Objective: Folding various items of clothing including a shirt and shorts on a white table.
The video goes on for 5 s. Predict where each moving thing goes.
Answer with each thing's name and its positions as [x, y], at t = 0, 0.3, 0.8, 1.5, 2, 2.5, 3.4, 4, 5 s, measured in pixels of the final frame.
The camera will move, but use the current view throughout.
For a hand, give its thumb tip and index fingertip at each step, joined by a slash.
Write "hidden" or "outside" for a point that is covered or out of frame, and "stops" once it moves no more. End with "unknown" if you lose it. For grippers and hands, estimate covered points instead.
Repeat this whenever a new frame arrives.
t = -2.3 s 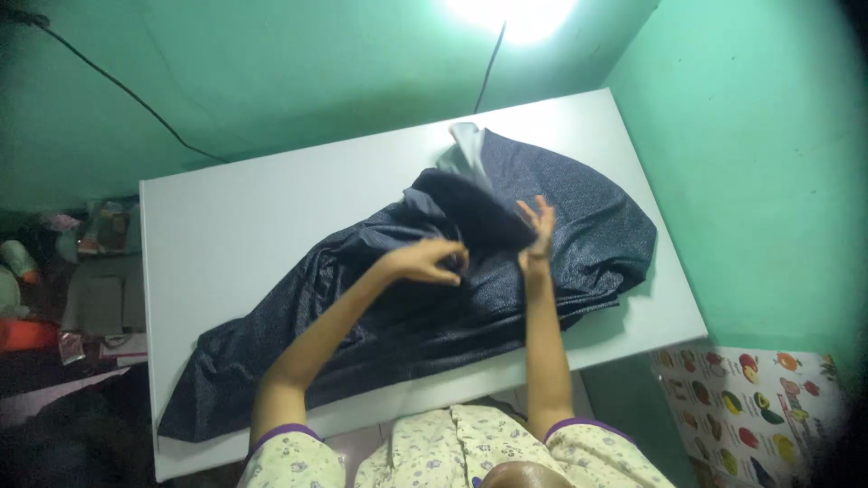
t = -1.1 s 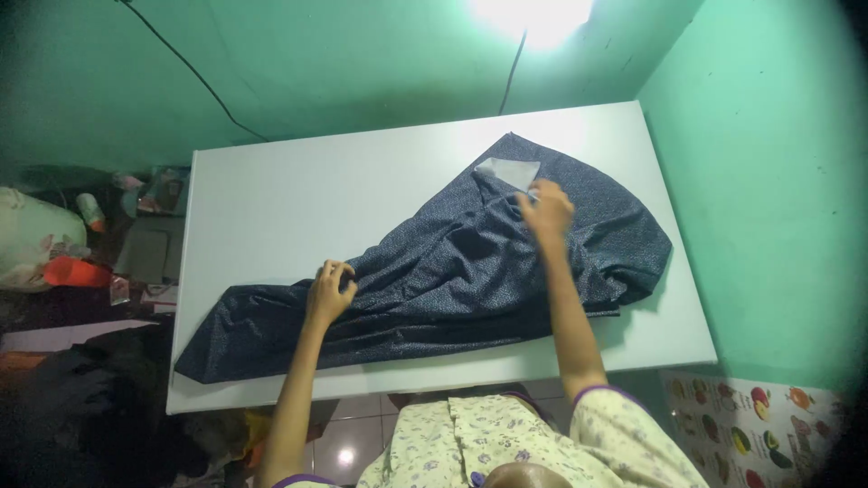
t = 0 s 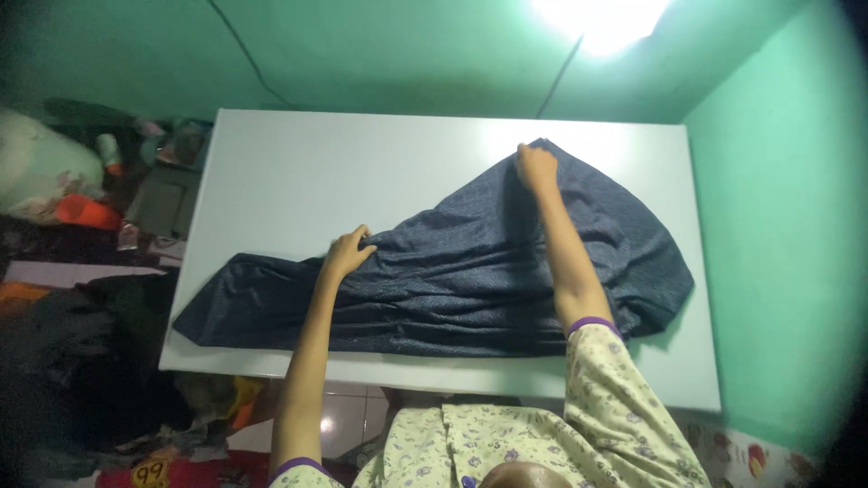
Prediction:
navy speckled garment: [461, 268] [454, 268] [457, 256] [444, 235] [459, 230] [473, 218] [479, 215] [467, 223] [420, 233]
left hand: [375, 247]/[366, 239] [364, 231]/[355, 227] [350, 231]/[344, 228] [302, 249]/[268, 235] [236, 283]/[190, 303] [204, 263]/[200, 267] [199, 275]/[190, 286] [207, 279]/[197, 295] [202, 290]/[196, 294]
right hand: [518, 153]/[522, 151] [519, 135]/[523, 132] [540, 109]/[551, 109] [496, 161]/[516, 137] [659, 279]/[662, 300] [718, 248]/[711, 252] [734, 234]/[743, 235] [626, 255]/[648, 275] [605, 209]/[620, 208]

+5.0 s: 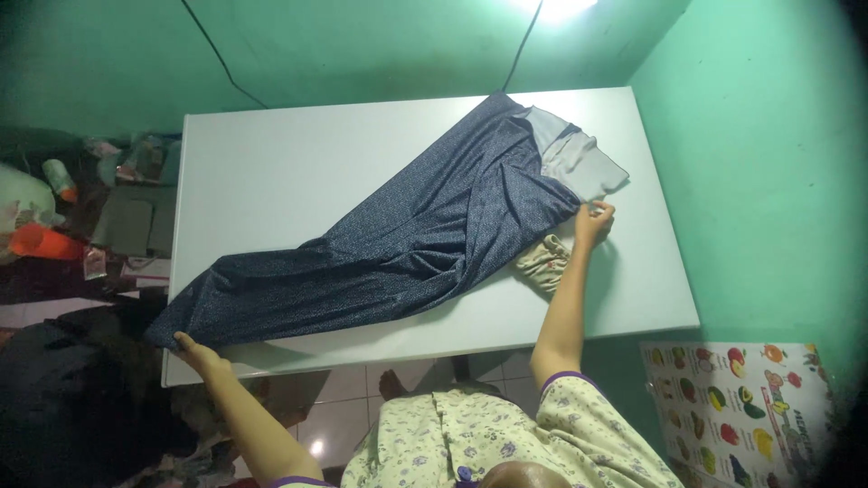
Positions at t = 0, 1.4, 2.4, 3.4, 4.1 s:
navy speckled garment: [400, 244] [382, 251] [461, 201] [467, 194] [470, 186]
left hand: [171, 329]/[165, 333] [144, 354]/[155, 345] [472, 168]/[456, 156] [430, 242]/[407, 202] [467, 166]/[447, 141]
right hand: [582, 202]/[597, 200] [573, 154]/[578, 152] [443, 204]/[447, 174] [558, 154]/[554, 169] [552, 165]/[568, 174]

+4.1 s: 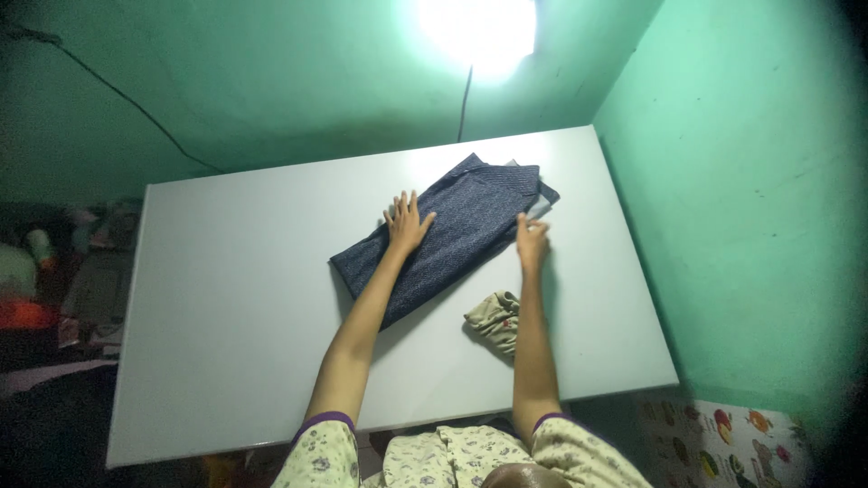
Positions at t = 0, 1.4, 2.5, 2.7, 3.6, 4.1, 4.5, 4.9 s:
navy speckled garment: [445, 233] [411, 270] [412, 277] [414, 284] [295, 330] [213, 278] [196, 271] [204, 255]
small beige patterned shorts: [495, 321] [495, 321] [495, 321] [495, 321] [401, 334] [293, 330] [312, 296] [298, 266]
left hand: [440, 214]/[420, 191] [393, 302]/[363, 292] [385, 282]/[371, 288] [377, 291]/[358, 289] [244, 333]/[214, 330] [147, 272]/[118, 267] [226, 302]/[193, 280] [232, 271]/[202, 249]
right hand: [522, 209]/[540, 216] [445, 280]/[457, 277] [430, 253]/[441, 249] [470, 288]/[489, 268] [407, 329]/[396, 309] [278, 326]/[279, 301] [278, 306]/[277, 279] [254, 267]/[261, 243]

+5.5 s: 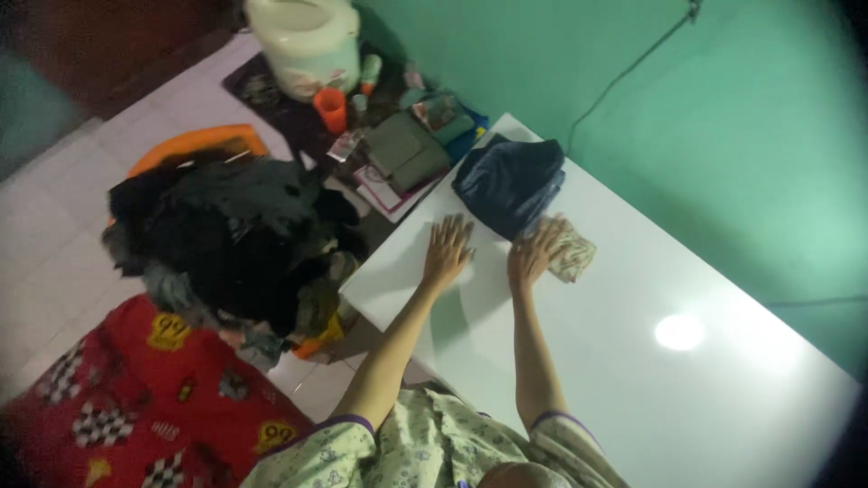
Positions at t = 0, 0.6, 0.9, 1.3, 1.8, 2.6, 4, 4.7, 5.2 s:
black trousers: [217, 258] [217, 258] [217, 258] [217, 258] [217, 258] [77, 232] [98, 167] [123, 209] [220, 245]
left hand: [474, 247]/[469, 217] [423, 295]/[398, 274] [375, 290]/[370, 280] [218, 269]/[189, 257] [247, 258]/[217, 243] [228, 278]/[200, 281] [232, 177]/[223, 174] [225, 226]/[222, 221] [270, 217]/[260, 200]
right hand: [531, 228]/[557, 214] [431, 284]/[439, 257] [380, 276]/[392, 249] [280, 261]/[274, 241] [249, 215]/[248, 173] [275, 175]/[285, 170] [307, 199]/[298, 193] [297, 257]/[283, 240] [306, 251]/[294, 244]

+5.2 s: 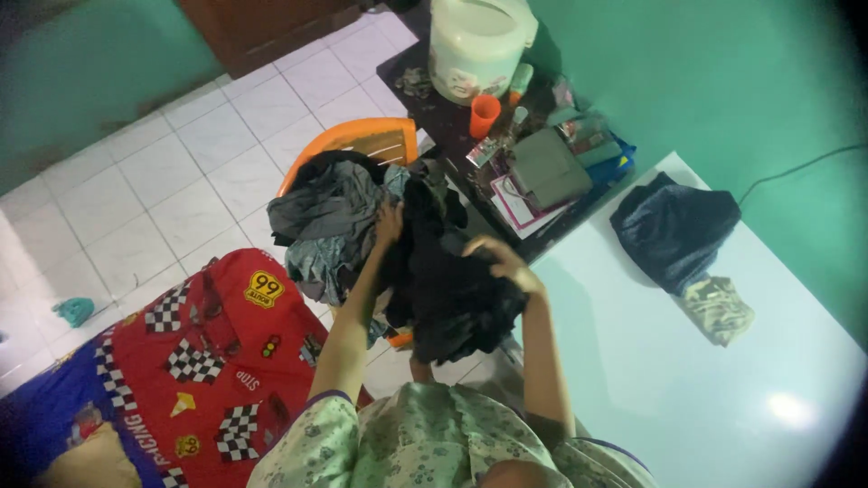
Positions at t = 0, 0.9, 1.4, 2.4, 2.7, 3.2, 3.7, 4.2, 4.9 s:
black trousers: [458, 291] [632, 291] [699, 338] [734, 462] [735, 469] [708, 462] [725, 473] outside outside
small black garment: hidden hidden hidden hidden [730, 384] [702, 374] [720, 398] [699, 413] [617, 435]
left hand: [409, 205]/[403, 185] [346, 172]/[337, 174] [397, 153]/[363, 167] [741, 377]/[748, 365] [716, 403]/[730, 376] [687, 405]/[683, 383] [723, 380]/[714, 367] [738, 433]/[742, 407] [627, 406]/[628, 370]
right hand: [480, 278]/[460, 261] [744, 228]/[706, 204] [717, 315]/[701, 282] outside outside [690, 441]/[739, 448] [740, 483]/[778, 480] outside/[783, 487] [639, 440]/[665, 439]

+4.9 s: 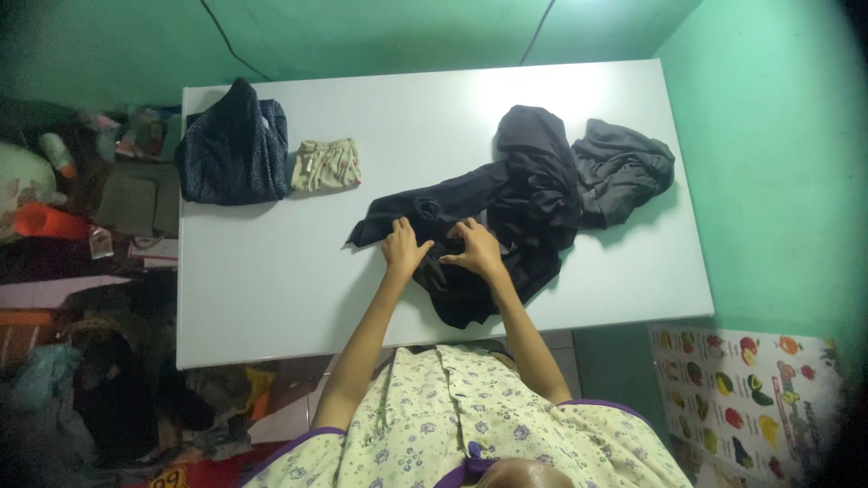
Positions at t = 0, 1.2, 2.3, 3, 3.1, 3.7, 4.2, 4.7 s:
small black garment: [442, 264] [446, 205] [430, 196] [392, 177] [405, 159] [400, 159] [412, 186] [431, 139]
left hand: [433, 242]/[405, 226] [386, 179]/[411, 187] [381, 203]/[394, 204] [363, 202]/[332, 191] [372, 200]/[336, 188] [362, 169]/[333, 159] [364, 205]/[346, 195] [401, 197]/[374, 191]
right hand: [441, 252]/[450, 232] [496, 195]/[504, 181] [489, 167]/[492, 162] [461, 200]/[461, 204] [484, 185]/[487, 187] [489, 189]/[498, 190] [472, 207]/[488, 196] [477, 173]/[496, 166]

